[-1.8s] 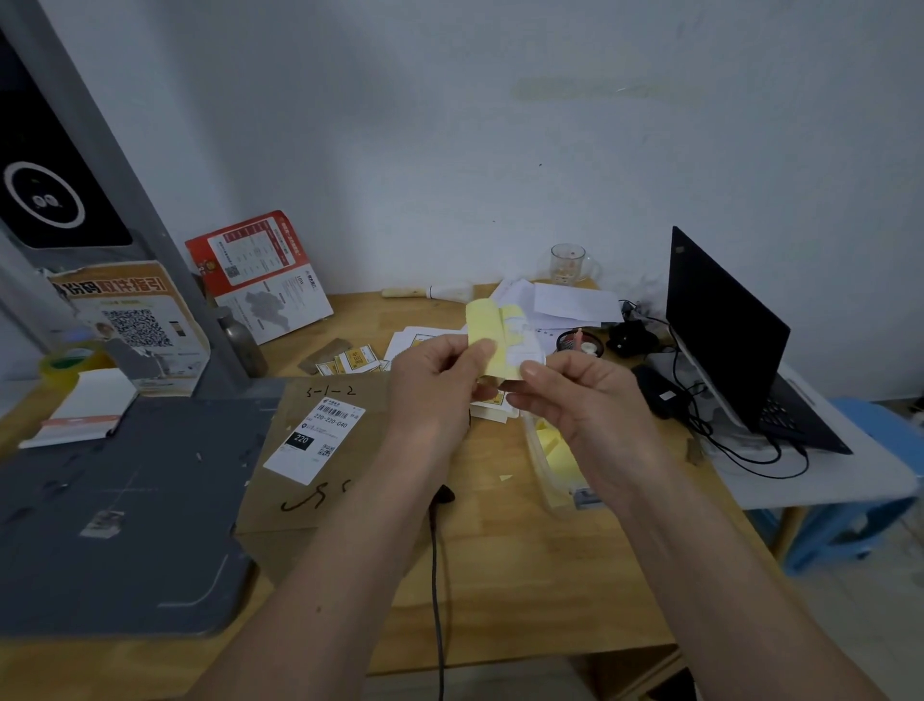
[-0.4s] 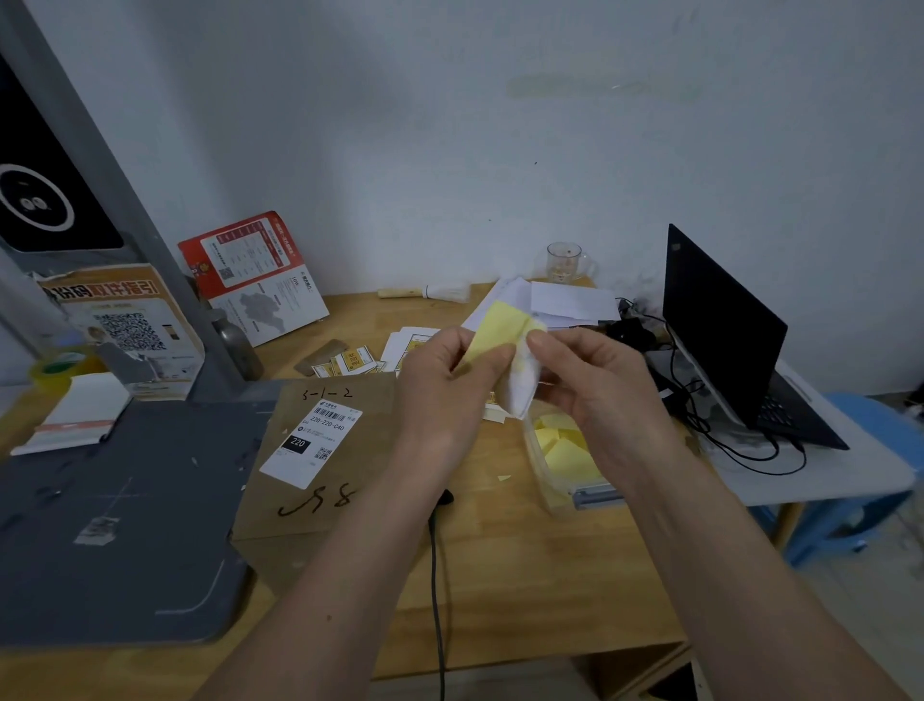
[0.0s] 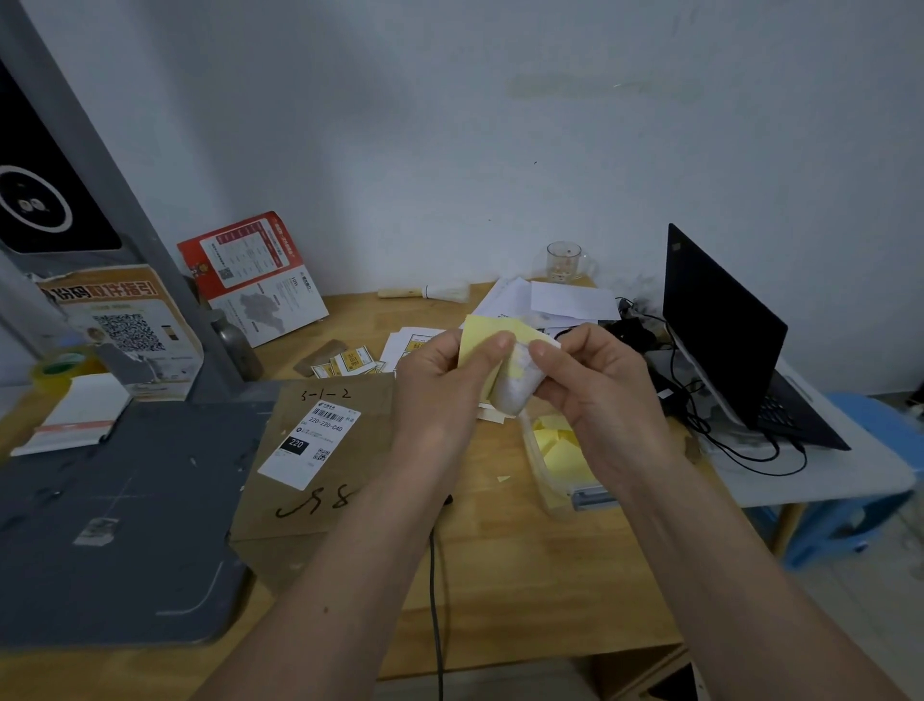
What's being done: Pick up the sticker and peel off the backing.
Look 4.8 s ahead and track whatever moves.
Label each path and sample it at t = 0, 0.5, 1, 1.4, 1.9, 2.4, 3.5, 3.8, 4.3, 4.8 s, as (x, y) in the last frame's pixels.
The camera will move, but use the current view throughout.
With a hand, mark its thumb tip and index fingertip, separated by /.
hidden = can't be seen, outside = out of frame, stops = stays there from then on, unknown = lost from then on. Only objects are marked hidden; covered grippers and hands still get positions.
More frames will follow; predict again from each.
yellow and white return sticker: (517, 367) (525, 370) (527, 375) (521, 368) (518, 364) (522, 364) (530, 346) (550, 361) (643, 389) (652, 411)
pale yellow backing paper: (485, 344) (477, 347) (486, 360) (486, 359) (482, 357) (482, 358) (482, 318) (492, 337) (546, 378) (599, 423)
left hand: (508, 334)/(516, 336) (484, 330)/(493, 341) (501, 329)/(500, 332) (514, 344)/(511, 336) (499, 341)/(501, 345) (517, 358)/(502, 347) (477, 338)/(473, 342) (486, 343)/(485, 350) (534, 394)/(535, 388) (644, 418)/(625, 408)
right hand: (529, 351)/(551, 365) (546, 361)/(580, 371) (598, 311)/(531, 346) (533, 361)/(542, 367) (531, 356)/(543, 365) (546, 338)/(546, 351) (523, 380)/(519, 370) (549, 389)/(552, 385) (648, 416)/(671, 421) (639, 430)/(644, 427)

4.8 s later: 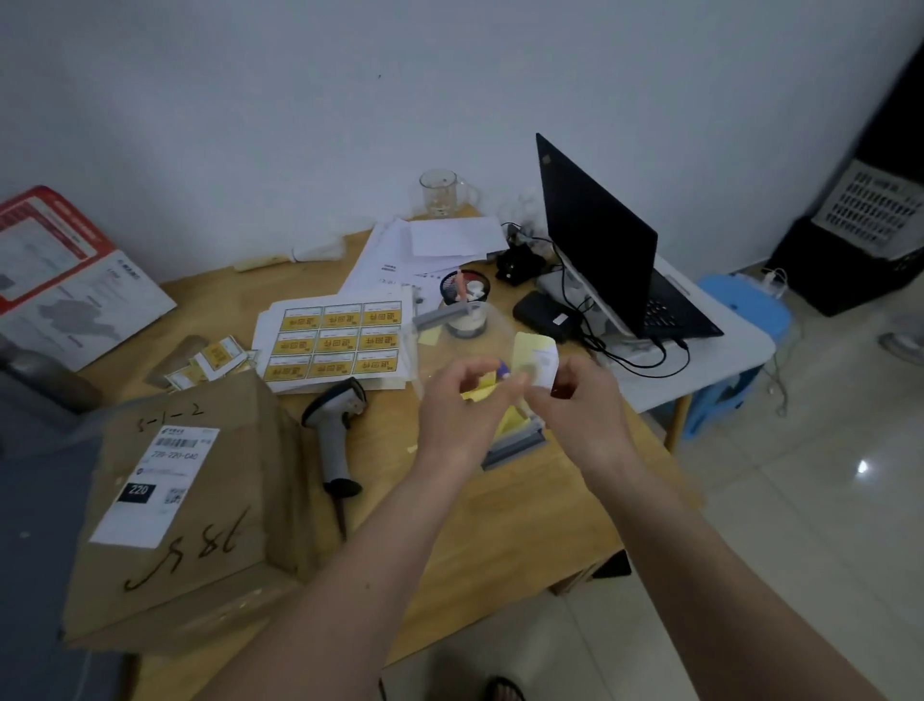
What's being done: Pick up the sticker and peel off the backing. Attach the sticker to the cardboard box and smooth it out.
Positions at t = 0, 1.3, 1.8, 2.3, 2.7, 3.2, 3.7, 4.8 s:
yellow and white return sticker: (534, 361) (192, 490) (144, 472) (197, 416) (230, 407) (234, 402) (239, 406) (215, 409)
left hand: (524, 372)/(506, 364) (79, 487)/(136, 498) (78, 483)/(83, 473) (134, 422)/(127, 416) (176, 406)/(176, 405) (182, 439)/(216, 402) (186, 418)/(189, 381) (172, 413)/(149, 375)
right hand: (524, 384)/(530, 379) (201, 482)/(201, 496) (140, 464)/(136, 475) (209, 402)/(201, 426) (242, 398)/(250, 416) (218, 414)/(263, 405) (225, 419)/(280, 396) (213, 396)/(241, 357)

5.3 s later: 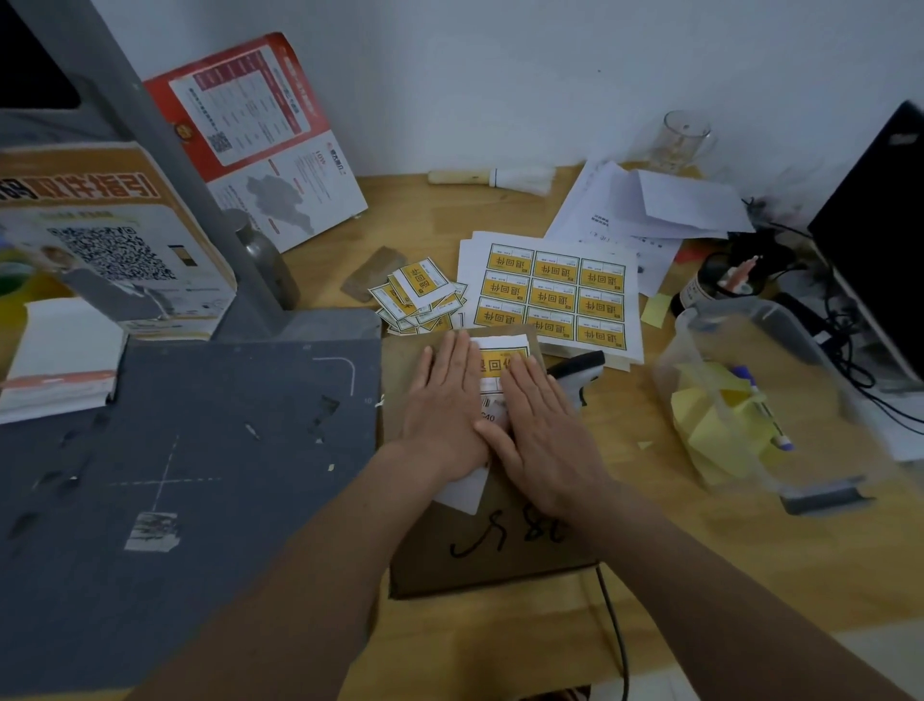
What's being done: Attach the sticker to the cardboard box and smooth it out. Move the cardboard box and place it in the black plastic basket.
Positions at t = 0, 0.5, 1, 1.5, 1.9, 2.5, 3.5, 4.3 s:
yellow and white return sticker: (501, 361) (492, 363) (494, 363) (504, 364) (551, 342) outside hidden hidden
brown cardboard box: (491, 465) (491, 465) (491, 465) (492, 461) (501, 438) (829, 549) outside hidden
left hand: (502, 406)/(474, 333) (535, 434)/(533, 371) (451, 398)/(425, 362) (443, 428)/(430, 411) (456, 406)/(438, 360) (826, 499)/(775, 410) unknown
right hand: (484, 422)/(505, 360) (509, 369)/(511, 342) (516, 371)/(549, 351) (541, 390)/(532, 396) (582, 393)/(570, 373) outside unknown

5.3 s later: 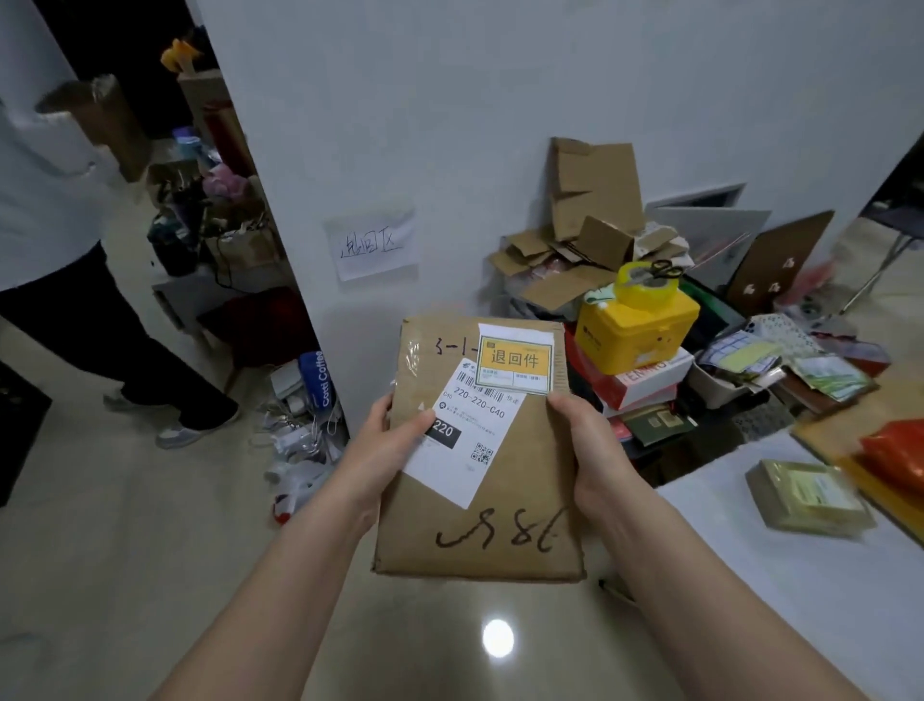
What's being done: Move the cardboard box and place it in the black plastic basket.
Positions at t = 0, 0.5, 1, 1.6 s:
yellow and white return sticker: (514, 358) (516, 269) (478, 294) (460, 400)
brown cardboard box: (481, 447) (500, 328) (474, 332) (458, 427)
left hand: (435, 410)/(418, 391) (467, 306)/(445, 298) (446, 326)/(441, 327) (437, 427)/(439, 428)
right hand: (548, 393)/(533, 391) (541, 291)/(531, 292) (499, 302)/(509, 307) (474, 407)/(476, 410)

